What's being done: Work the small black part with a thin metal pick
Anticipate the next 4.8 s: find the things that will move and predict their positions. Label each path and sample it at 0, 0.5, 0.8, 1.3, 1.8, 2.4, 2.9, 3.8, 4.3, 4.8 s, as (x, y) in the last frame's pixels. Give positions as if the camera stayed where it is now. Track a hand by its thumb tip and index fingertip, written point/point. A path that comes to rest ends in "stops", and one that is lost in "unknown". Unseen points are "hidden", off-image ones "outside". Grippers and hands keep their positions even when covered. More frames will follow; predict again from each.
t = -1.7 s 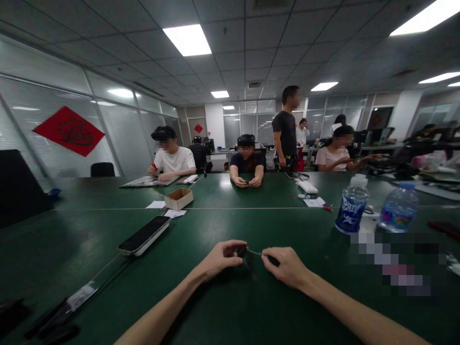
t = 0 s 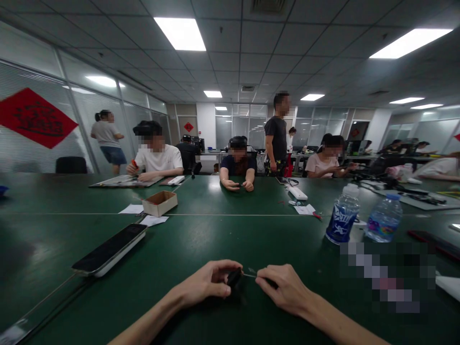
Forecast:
small black part: (234, 278) (231, 268) (232, 268) (232, 269) (233, 270) (233, 271) stops
left hand: (232, 293)/(243, 268) (230, 280)/(239, 257) (229, 283)/(240, 257) (230, 286)/(241, 258) (230, 287)/(241, 259) (231, 288)/(242, 259) (232, 290)/(241, 261) (232, 290)/(242, 264) stops

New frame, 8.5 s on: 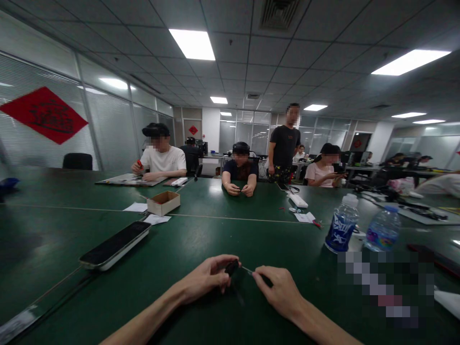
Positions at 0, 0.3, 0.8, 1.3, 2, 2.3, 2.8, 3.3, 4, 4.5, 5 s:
thin metal pick with black handle: (255, 274) (255, 275) (256, 276) (249, 297) (256, 271) (252, 279) (254, 277) (255, 276) (256, 280) (255, 279) (254, 275)
right hand: (258, 276)/(255, 278) (258, 276)/(254, 278) (258, 279)/(254, 280) (251, 299)/(249, 301) (258, 271)/(256, 276) (255, 280)/(254, 283) (257, 279)/(254, 280) (257, 279)/(254, 281) (259, 281)/(254, 282) (258, 280)/(255, 283) (257, 276)/(254, 280)

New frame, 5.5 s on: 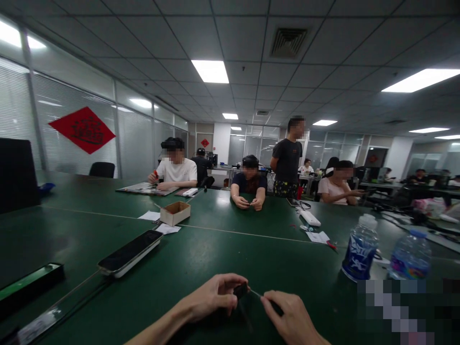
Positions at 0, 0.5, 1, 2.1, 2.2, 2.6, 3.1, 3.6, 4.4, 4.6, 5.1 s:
small black part: (240, 289) (240, 294) (240, 301) (241, 296) (240, 296) (241, 296) (241, 295) (240, 296) (240, 293) (239, 288) (242, 294)
thin metal pick with black handle: (264, 298) (263, 300) (263, 302) (263, 304) (262, 303) (263, 302) (263, 303) (263, 302) (264, 306) (263, 309) (264, 299)
left hand: (238, 303)/(248, 281) (237, 306)/(248, 287) (240, 324)/(253, 298) (239, 303)/(251, 290) (240, 303)/(252, 292) (239, 303)/(252, 290) (238, 303)/(251, 290) (238, 303)/(252, 292) (239, 301)/(250, 290) (239, 298)/(249, 281) (239, 309)/(249, 283)
right hand: (266, 299)/(263, 304) (266, 302)/(264, 307) (265, 305)/(264, 310) (266, 304)/(267, 313) (265, 303)/(267, 312) (266, 302)/(266, 310) (265, 303)/(267, 311) (265, 303)/(266, 311) (264, 310)/(264, 318) (263, 311)/(264, 318) (265, 300)/(265, 306)

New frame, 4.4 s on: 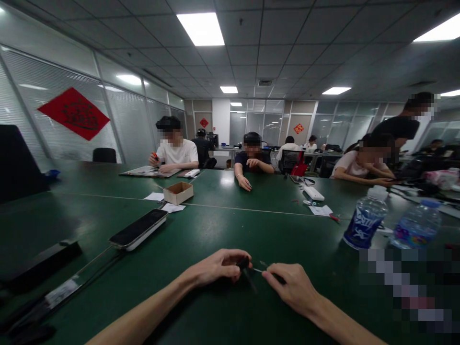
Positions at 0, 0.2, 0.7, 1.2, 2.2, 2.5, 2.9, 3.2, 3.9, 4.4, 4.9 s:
left hand: (242, 270)/(253, 260) (242, 267)/(252, 252) (242, 277)/(252, 254) (244, 277)/(255, 258) (247, 280)/(257, 262) (247, 278)/(257, 266) (245, 273)/(255, 261) (244, 272)/(254, 254) (243, 274)/(255, 255) (245, 271)/(255, 257) (246, 270)/(254, 257)
right hand: (267, 277)/(267, 282) (266, 277)/(266, 283) (268, 268)/(268, 273) (267, 271)/(270, 278) (270, 274)/(268, 276) (270, 274)/(267, 276) (269, 272)/(267, 279) (270, 266)/(267, 270) (268, 270)/(267, 272) stops

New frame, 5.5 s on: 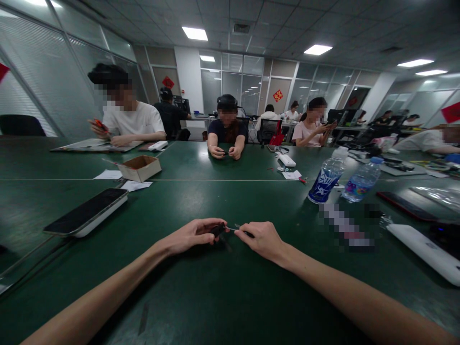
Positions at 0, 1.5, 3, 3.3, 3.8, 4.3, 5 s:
left hand: (216, 237)/(227, 223) (214, 228)/(222, 212) (213, 224)/(218, 218) (213, 227)/(217, 220) (214, 244)/(219, 223) (214, 249)/(226, 223) (217, 248)/(227, 223)

